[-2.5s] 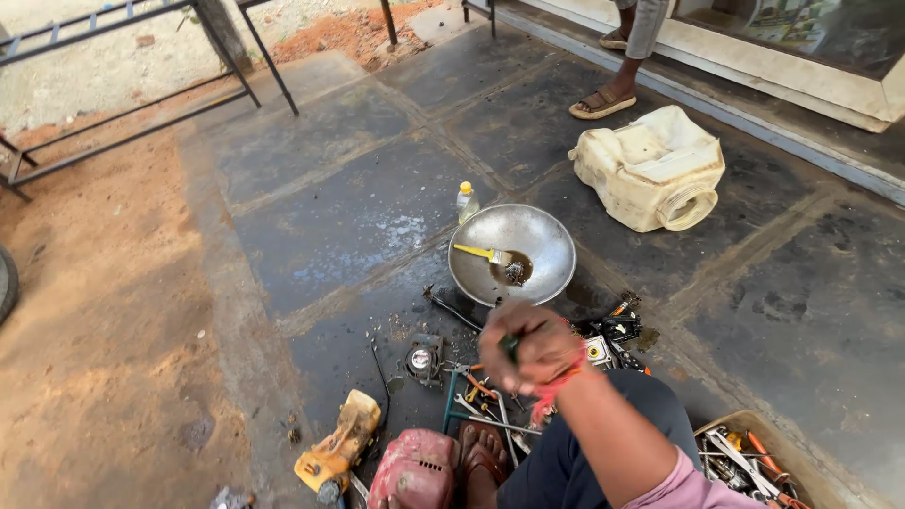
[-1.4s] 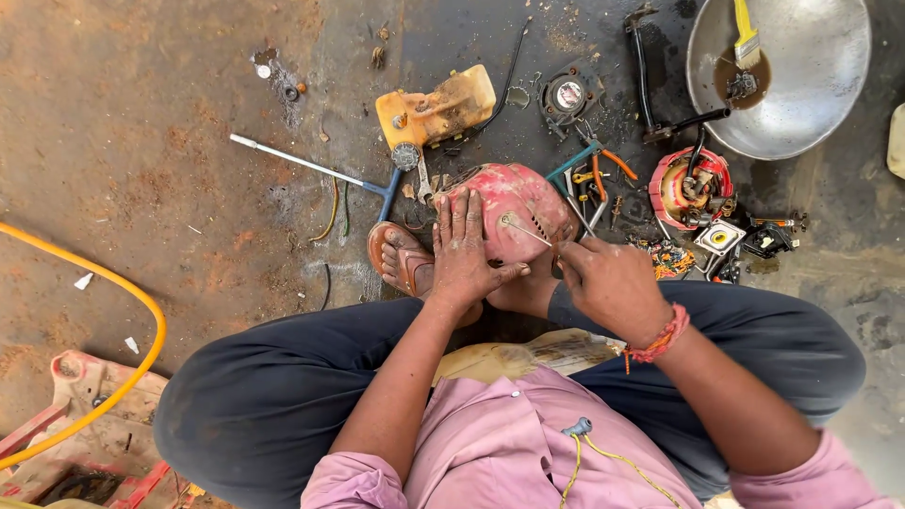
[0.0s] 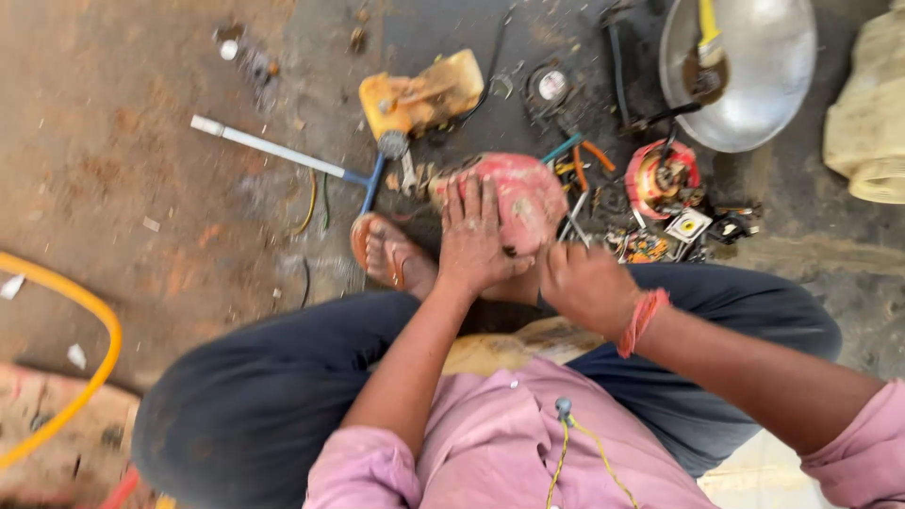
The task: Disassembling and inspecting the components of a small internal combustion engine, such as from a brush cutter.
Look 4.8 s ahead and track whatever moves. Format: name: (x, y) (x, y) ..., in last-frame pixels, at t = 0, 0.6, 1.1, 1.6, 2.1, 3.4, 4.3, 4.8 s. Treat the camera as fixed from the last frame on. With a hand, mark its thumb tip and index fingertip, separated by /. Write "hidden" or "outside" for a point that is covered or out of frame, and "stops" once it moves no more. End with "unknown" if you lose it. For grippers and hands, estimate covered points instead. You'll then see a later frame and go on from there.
small engine with red cover: (509, 205) (509, 205) (509, 205) (509, 205) (509, 205) (516, 202) (501, 216) (533, 192)
green-handled screwdriver: hidden hidden hidden (508, 247) (553, 202) (610, 147) (569, 157) (638, 157)
left hand: (527, 258)/(483, 175) (497, 241)/(478, 185) (517, 270)/(477, 190) (514, 246)/(470, 180) (517, 265)/(466, 180) (501, 233)/(454, 174) (425, 187)/(440, 204) (464, 195)/(467, 192)
right hand: (555, 274)/(554, 256) (490, 303)/(503, 276) (510, 178)/(512, 171) (498, 287)/(499, 272) (567, 203)/(563, 193) (595, 218)/(592, 197) (564, 174)/(554, 183) (611, 170)/(594, 154)

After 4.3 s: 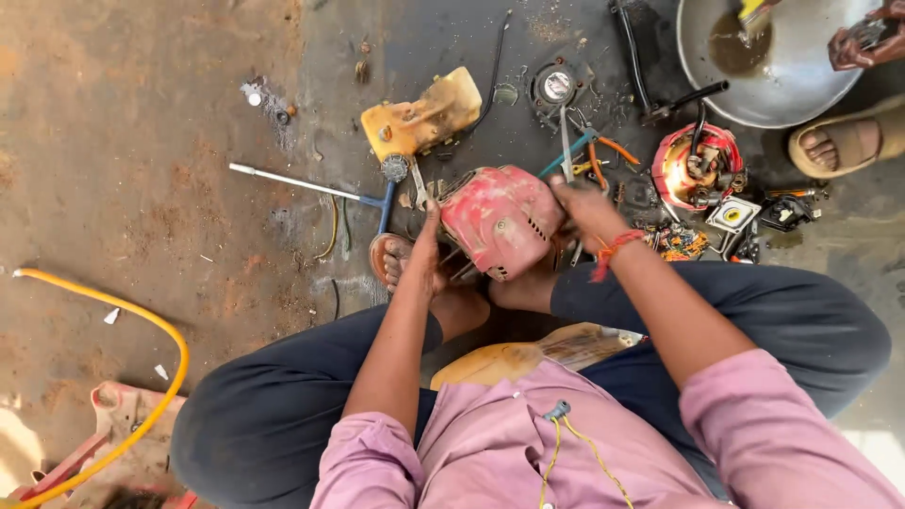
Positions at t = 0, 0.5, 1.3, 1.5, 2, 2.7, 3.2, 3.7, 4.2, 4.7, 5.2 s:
small engine with red cover: (501, 221) (514, 196) (536, 156) (510, 177) (548, 234) (504, 213) (495, 211) (487, 199) (498, 198) stops
green-handled screwdriver: (567, 156) (625, 147) (659, 87) (647, 94) (713, 131) (583, 133) (563, 148) (560, 140) (618, 146) (619, 177) (619, 177)
yellow T-handle wrench: (581, 168) (581, 168) (581, 168) (581, 168) (581, 168) (581, 168) (581, 168) (581, 168) (581, 168) (605, 147) (635, 122)
left hand: (429, 201)/(453, 215) (453, 205)/(464, 201) (512, 260)/(446, 141) (441, 225)/(431, 185) (428, 219)/(464, 224) (426, 194)/(457, 210) (427, 190)/(454, 209) (418, 174)/(446, 194) (417, 194)/(390, 182) (443, 212)/(417, 188) (468, 229)/(420, 197)
right hand: (561, 174)/(558, 182) (598, 164)/(580, 150) (646, 116)/(604, 83) (618, 155)/(599, 116) (655, 181)/(623, 168) (560, 161)/(547, 164) (546, 166)/(539, 184) (553, 160)/(554, 169) (609, 162)/(631, 148) (575, 170)/(571, 163) (632, 135)/(651, 113)

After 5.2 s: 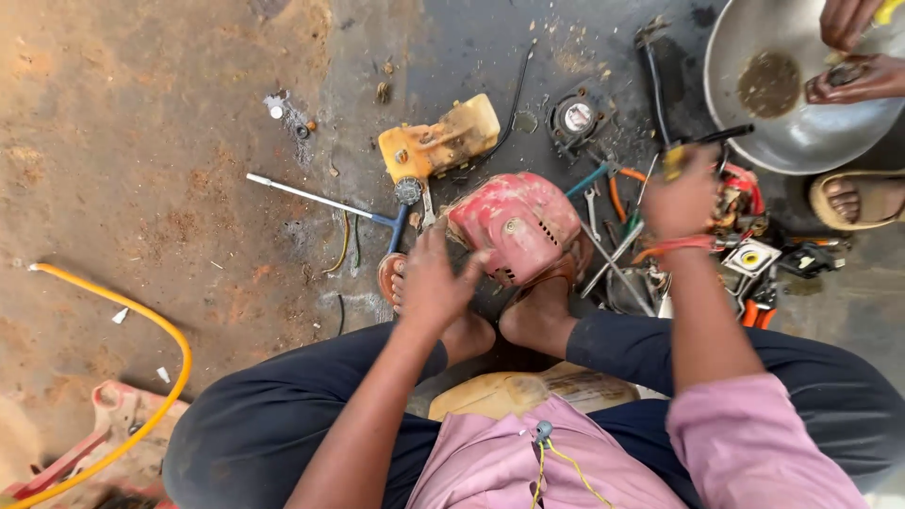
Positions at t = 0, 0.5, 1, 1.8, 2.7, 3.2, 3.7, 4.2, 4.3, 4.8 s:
yellow T-handle wrench: (672, 163) (640, 239) (543, 289) (566, 212) (517, 221) (535, 200) (538, 210) (534, 206) (539, 206) (525, 210)
L-shaped steel socket wrench: (611, 260) (611, 260) hidden hidden (600, 230) (674, 185) (625, 237) (601, 231) (600, 228) (612, 241)
left hand: (489, 258)/(442, 219) (533, 280)/(473, 216) (536, 282)/(475, 215) (562, 246)/(557, 213) (514, 240)/(520, 233) (532, 221)/(534, 214) (524, 230)/(525, 227) (522, 229)/(529, 220) (524, 235)/(534, 221) (524, 233)/(522, 233)
right hand: (666, 175)/(688, 154) (639, 236)/(660, 198) (566, 290)/(563, 244) (563, 233)/(581, 171) (593, 228)/(604, 228) (674, 191)/(681, 140) (632, 250)/(621, 217) (628, 240)/(623, 215) (625, 241)/(623, 210) (650, 242)/(644, 214)

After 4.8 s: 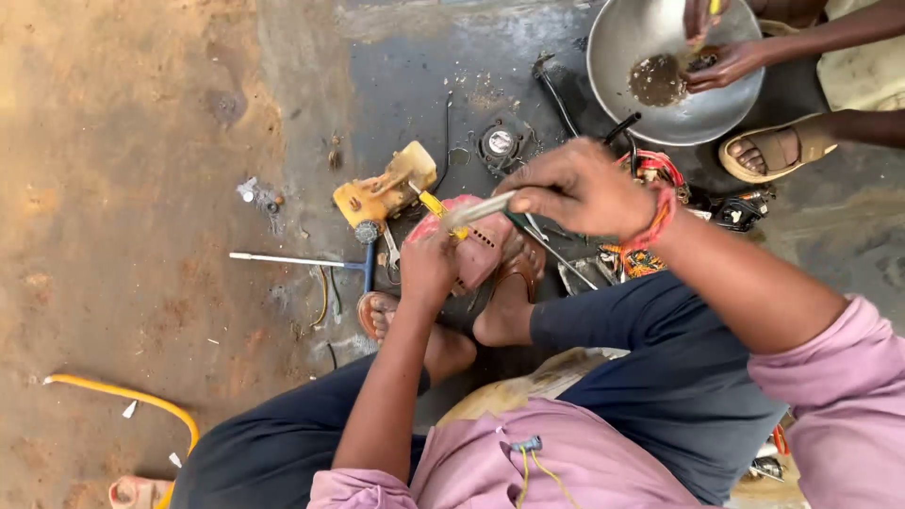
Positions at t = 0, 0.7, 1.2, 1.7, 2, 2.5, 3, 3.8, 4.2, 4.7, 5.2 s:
yellow T-handle wrench: (443, 213) (458, 207) (444, 183) (442, 204) (438, 211) (428, 238) (453, 224) (465, 203) (489, 215) (488, 180) (474, 205)
L-shaped steel socket wrench: (485, 208) (562, 226) stops
left hand: (453, 235)/(453, 236) (453, 233)/(456, 220) (485, 260)/(427, 208) (492, 275)/(429, 217) (490, 278)/(430, 216) (486, 275)/(428, 213) (464, 248)/(466, 215) (481, 233)/(462, 213) (478, 241)/(478, 213) (470, 220)/(475, 205) (472, 221)/(474, 200)
right hand: (513, 199)/(509, 181) (527, 181)/(530, 170) (424, 210)/(425, 196) (444, 222)/(438, 218) (440, 226)/(432, 223) (462, 261)/(432, 256) (408, 269)/(394, 241) (445, 207)/(433, 196) (474, 209)/(489, 200) (451, 209)/(490, 203) (461, 211)/(492, 205)

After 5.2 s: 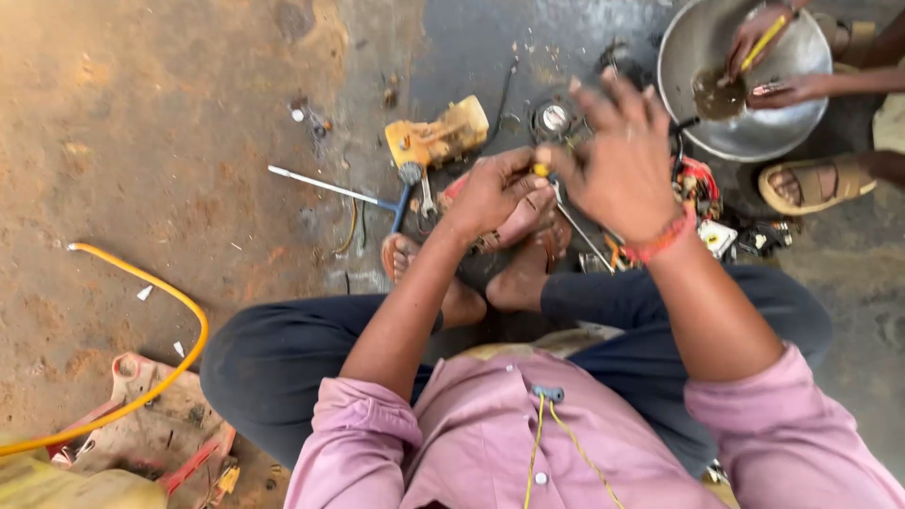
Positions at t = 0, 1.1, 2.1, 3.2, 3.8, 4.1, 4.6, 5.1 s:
yellow T-handle wrench: (542, 168) (524, 144) (524, 170) (529, 163) (506, 182) (549, 168) (624, 149) (624, 159)
left hand: (536, 183)/(541, 163) (525, 188)/(520, 183) (522, 197)/(521, 175) (501, 190)/(509, 167) (496, 197)/(499, 189) stops
right hand: (538, 164)/(565, 168) (542, 168)/(560, 144) (530, 196)/(537, 189) (510, 185)/(512, 165) (514, 188)/(501, 165) (520, 176)/(520, 171) (597, 123)/(585, 136) (602, 128)/(590, 144)

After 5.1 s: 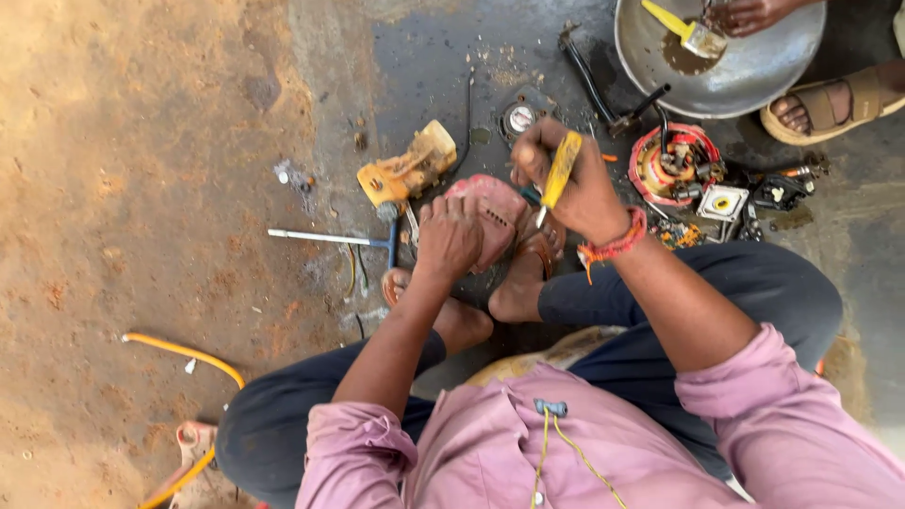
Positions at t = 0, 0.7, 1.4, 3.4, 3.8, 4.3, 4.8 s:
small engine with red cover: (481, 219) (481, 219) (481, 219) (481, 219) (481, 219) (446, 224) (418, 191)
yellow T-handle wrench: (560, 168) (667, 175) (556, 169) (552, 184) (552, 184) hidden hidden
left hand: (471, 221)/(470, 211) (482, 212)/(471, 187) (487, 219)/(490, 211) unknown
right hand: (518, 149)/(521, 160) (627, 146)/(619, 156) (558, 183)/(575, 167) (854, 337)/(872, 334) (836, 195)/(835, 179) (486, 181)/(493, 179) (482, 160)/(481, 150)

